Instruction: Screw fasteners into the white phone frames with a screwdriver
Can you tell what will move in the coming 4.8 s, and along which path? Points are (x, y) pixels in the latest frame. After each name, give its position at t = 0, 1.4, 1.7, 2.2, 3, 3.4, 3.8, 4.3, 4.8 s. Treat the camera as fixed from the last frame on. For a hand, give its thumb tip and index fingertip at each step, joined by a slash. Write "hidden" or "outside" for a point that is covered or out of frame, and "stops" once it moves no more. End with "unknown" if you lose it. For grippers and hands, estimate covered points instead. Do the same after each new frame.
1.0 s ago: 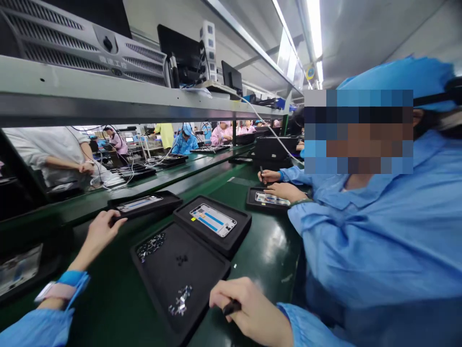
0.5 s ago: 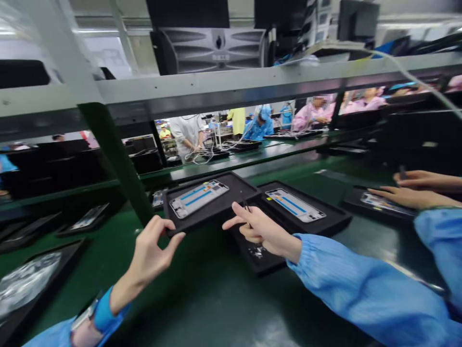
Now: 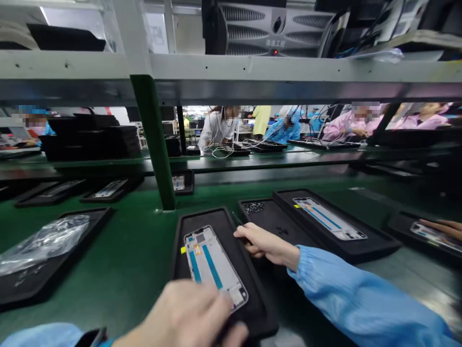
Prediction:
black tray with white phone frame: (217, 270) (248, 272) stops
thin black pointed hand tool: (239, 224) (261, 208) (259, 209) (257, 207) (290, 214) (278, 221) (277, 221) (274, 221) (273, 224)
left hand: (230, 325)/(230, 320) (208, 232)/(207, 230) (207, 232)/(207, 230) (212, 226)/(215, 221) (246, 249)/(241, 254) (246, 248)/(240, 252) (246, 248)/(242, 249) (261, 247)/(257, 249) (256, 240)/(257, 240)
right hand: (232, 234)/(242, 236) (258, 211)/(255, 211) (255, 211)/(255, 214) (250, 209)/(250, 215) (282, 213)/(279, 217) (277, 226)/(273, 226) (278, 226)/(277, 227) (269, 235)/(268, 232) (261, 239)/(257, 240)

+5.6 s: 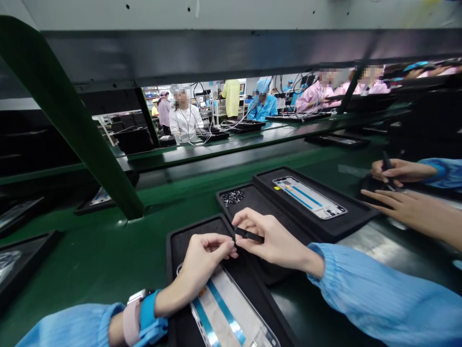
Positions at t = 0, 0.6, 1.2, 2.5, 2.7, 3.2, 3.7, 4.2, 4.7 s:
thin black pointed hand tool: (249, 235) (248, 241) (248, 243) (245, 240) (245, 239) (252, 247) (258, 226) stops
left hand: (237, 241)/(237, 248) (234, 245)/(233, 259) (235, 253)/(238, 264) (239, 255)/(240, 268) (240, 253)/(240, 268) (230, 237)/(235, 249) (232, 239)/(232, 251) (231, 243)/(231, 250) (229, 245)/(230, 254)
right hand: (239, 243)/(233, 228) (240, 251)/(233, 237) (245, 259)/(235, 242) (245, 260)/(241, 242) (246, 259)/(241, 242) (246, 248)/(238, 235) (235, 237)/(244, 224) (233, 241)/(244, 228) (235, 242)/(241, 232)

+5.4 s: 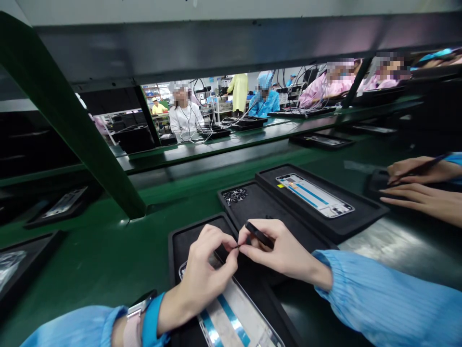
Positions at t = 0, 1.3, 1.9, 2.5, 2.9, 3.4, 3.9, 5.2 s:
thin black pointed hand tool: (260, 235) (260, 247) (259, 238) (249, 232) (221, 231) (219, 239) (219, 240) (215, 253)
left hand: (231, 248)/(235, 254) (235, 254)/(241, 258) (217, 255)/(223, 243) (214, 251)/(222, 250) (194, 247)/(203, 246) (208, 252)/(212, 257) (199, 252)/(206, 252) (203, 258)/(212, 259)
right hand: (241, 248)/(242, 248) (247, 253)/(243, 251) (242, 243)/(243, 248) (238, 246)/(241, 250) (221, 244)/(219, 248) (217, 247)/(214, 251) (220, 249)/(217, 252) (219, 256)/(216, 257)

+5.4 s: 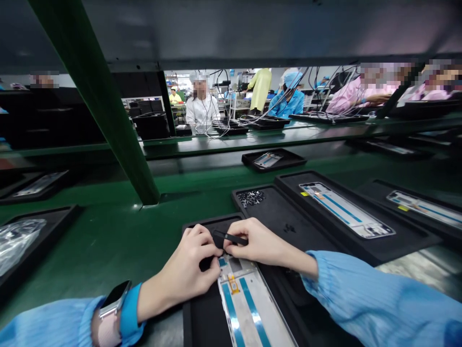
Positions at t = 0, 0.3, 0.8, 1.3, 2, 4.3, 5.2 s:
black tray with white phone frame: (243, 299) (243, 299) (243, 299) (243, 299) (243, 299) (195, 166) (177, 170)
black tray with white phone frame: (269, 160) (269, 160) (269, 160) (269, 160) (269, 160) (269, 160) (215, 173)
thin black pointed hand tool: (230, 238) (229, 233) (247, 217) (238, 225) (238, 228) (234, 212) (267, 207)
left hand: (215, 256)/(225, 259) (217, 259)/(223, 263) (213, 266)/(218, 265) (208, 256)/(221, 261) (208, 255)/(221, 260) (195, 178)/(194, 171) (221, 191)/(221, 192)
right hand: (232, 249)/(227, 253) (232, 249)/(228, 254) (233, 209)/(230, 233) (225, 233)/(228, 236) (226, 239)/(227, 246) (222, 217)/(228, 219) (243, 210)/(247, 221)

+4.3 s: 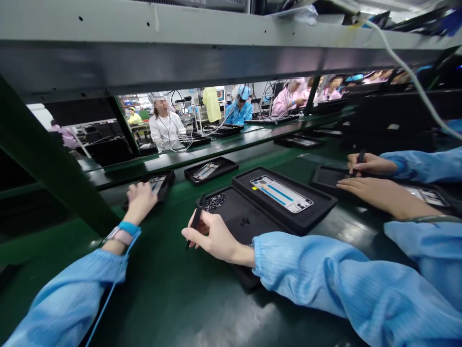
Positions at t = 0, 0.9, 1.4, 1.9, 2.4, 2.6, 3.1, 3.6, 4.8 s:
black tray with white phone frame: (154, 187) (124, 197) stops
black tray with white phone frame: (208, 171) (167, 190) (182, 237) (201, 301) (205, 307) (210, 308) (211, 310) (213, 314) (216, 315)
thin black pointed hand tool: (195, 223) (212, 211) (232, 172) (225, 197) (225, 198) (225, 197) (217, 193) (205, 213) (202, 226)
left hand: (161, 198)/(160, 191) (187, 205)/(189, 205) unknown
right hand: (183, 230)/(191, 231) (191, 220)/(200, 228) (227, 176)/(229, 182) (223, 202)/(222, 203) (223, 203)/(221, 203) (223, 204)/(222, 203) (211, 208)/(213, 210) (194, 230)/(198, 230) (197, 237)/(195, 240)

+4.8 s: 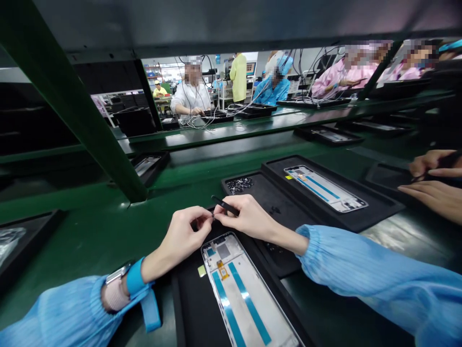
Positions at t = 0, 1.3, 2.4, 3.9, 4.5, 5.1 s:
thin black pointed hand tool: (226, 206) (215, 239) (217, 231) (241, 196) (222, 216) (220, 223)
left hand: (210, 217)/(214, 222) (202, 252)/(210, 250) (206, 241)/(210, 248) (203, 245)/(211, 245) (203, 246)/(209, 251) (204, 246)/(209, 251)
right hand: (219, 216)/(217, 219) (220, 245)/(215, 243) (218, 238)/(216, 241) (223, 199)/(221, 219) (212, 226)/(216, 225) (209, 235)/(211, 238)

